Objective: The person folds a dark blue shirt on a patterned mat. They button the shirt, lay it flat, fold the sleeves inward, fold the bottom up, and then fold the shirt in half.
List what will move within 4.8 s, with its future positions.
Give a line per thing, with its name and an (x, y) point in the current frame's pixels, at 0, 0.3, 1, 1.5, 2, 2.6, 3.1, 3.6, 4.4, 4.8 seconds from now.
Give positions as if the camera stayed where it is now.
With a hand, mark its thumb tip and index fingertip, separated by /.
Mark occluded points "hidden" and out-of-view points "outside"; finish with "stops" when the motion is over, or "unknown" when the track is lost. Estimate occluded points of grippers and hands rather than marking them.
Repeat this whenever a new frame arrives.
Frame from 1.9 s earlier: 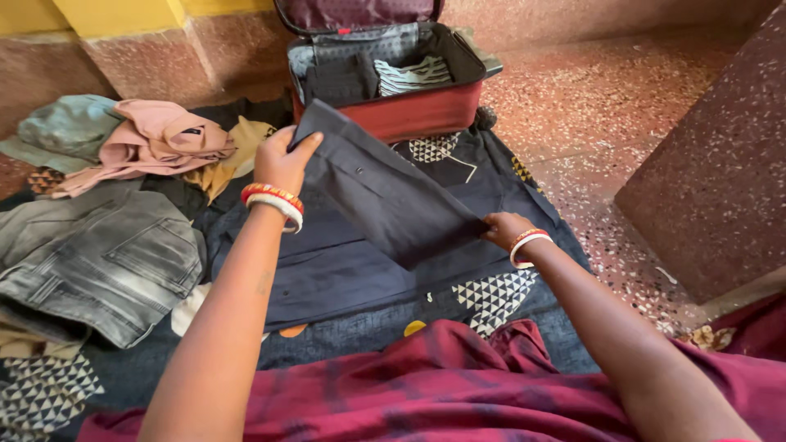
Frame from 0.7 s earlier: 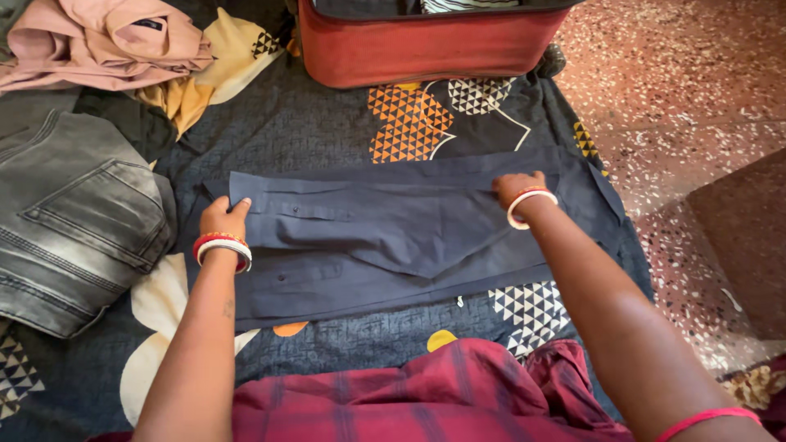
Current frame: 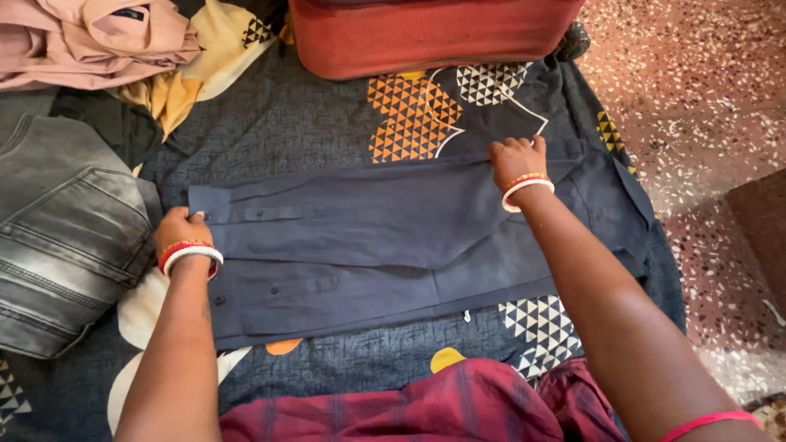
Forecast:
dark blue shirt: (418, 243) (417, 243) (400, 233) stops
left hand: (199, 212)/(186, 211) (192, 217)/(181, 216) (237, 219)/(205, 206) (241, 218)/(206, 206) (286, 204)/(248, 186) (399, 209)/(379, 180) (397, 209)/(377, 181) (398, 209)/(379, 180) (333, 218)/(316, 190) (247, 242)/(226, 213)
right hand: (501, 162)/(493, 158) (464, 168)/(475, 143) (476, 179)/(499, 155) (407, 200)/(425, 169) (405, 207)/(421, 177) (413, 210)/(422, 180) (530, 178)/(549, 154) (450, 179)/(466, 152) (395, 212)/(400, 184) (391, 214)/(400, 185)

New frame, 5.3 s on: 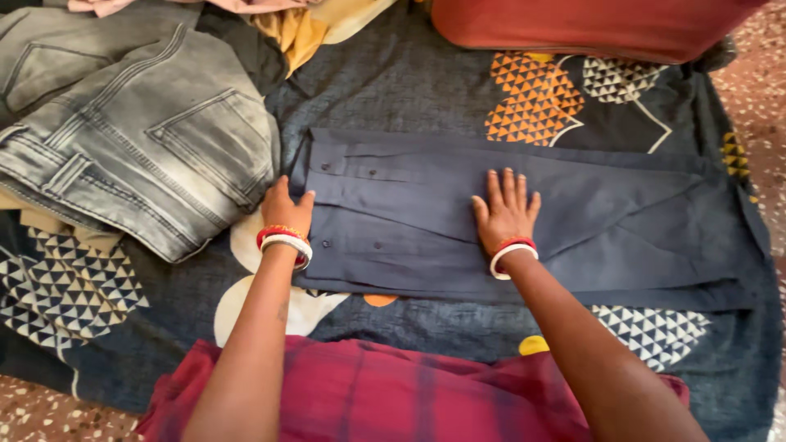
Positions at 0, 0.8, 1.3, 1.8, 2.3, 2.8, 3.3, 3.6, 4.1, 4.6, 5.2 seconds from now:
dark blue shirt: (518, 223) (509, 222) (522, 214) (529, 213) (538, 214) (530, 218) (541, 222) (545, 227) (574, 233) (589, 234) (584, 225)
left hand: (310, 193)/(283, 178) (328, 172)/(330, 182) (328, 175)/(316, 154) (342, 198)/(343, 165) (367, 181)/(357, 163) (341, 171)/(318, 188) (360, 179)/(356, 180) (355, 180)/(346, 162) (448, 225)/(432, 188) (465, 228)/(445, 189) (481, 239)/(459, 198)
right hand: (475, 198)/(493, 170) (322, 218)/(352, 182) (392, 200)/(389, 185) (393, 196)/(391, 184) (414, 185)/(408, 169) (381, 188)/(379, 172) (362, 196)/(376, 174) (385, 190)/(386, 170) (512, 207)/(519, 186) (549, 208)/(558, 184) (585, 208)/(607, 183)

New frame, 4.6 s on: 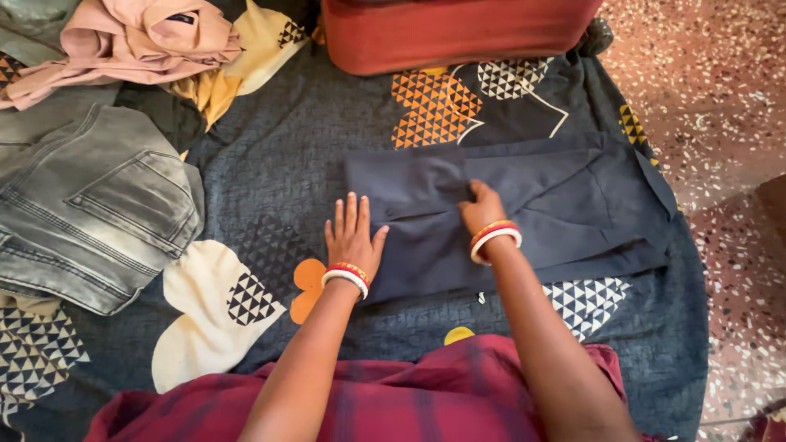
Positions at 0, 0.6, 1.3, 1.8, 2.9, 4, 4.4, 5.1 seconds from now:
dark blue shirt: (504, 217) (497, 210) (497, 210) (497, 210) (497, 210) (484, 218) (443, 209) (442, 249)
left hand: (385, 229)/(362, 198) (404, 237)/(379, 204) (404, 234)/(378, 202) (404, 233)/(377, 202) (381, 169)/(353, 150) (356, 188)/(347, 191) (293, 135)/(291, 133) (391, 178)/(374, 172)
right hand: (464, 200)/(470, 178) (485, 193)/(498, 168) (479, 211)/(501, 186) (418, 224)/(429, 192) (452, 216)/(470, 187) (450, 218)/(463, 197) (441, 202)/(444, 181) (457, 175)/(429, 180)

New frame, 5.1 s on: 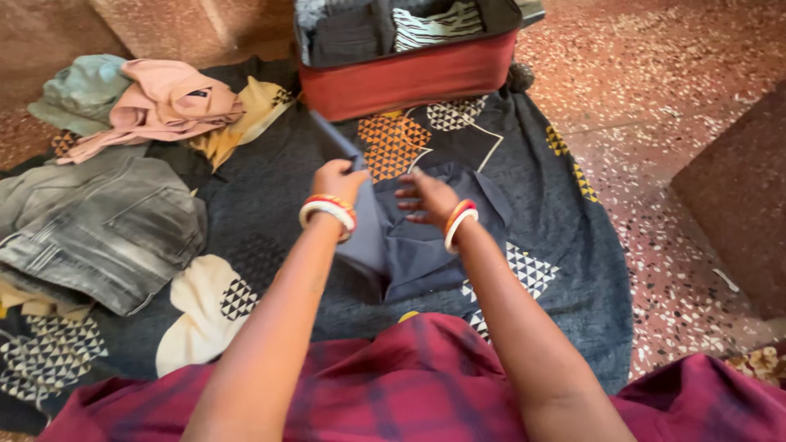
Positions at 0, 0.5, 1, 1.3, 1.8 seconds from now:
dark blue shirt: (411, 227) (429, 229) (437, 214) stops
left hand: (365, 173)/(355, 172) (405, 217)/(393, 198) (409, 238)/(391, 213) (419, 235)/(400, 210) (432, 235)/(407, 212)
right hand: (417, 173)/(401, 181) (480, 209)/(486, 207) (490, 196)/(499, 183) (477, 196)/(492, 177) (454, 220)/(467, 196)

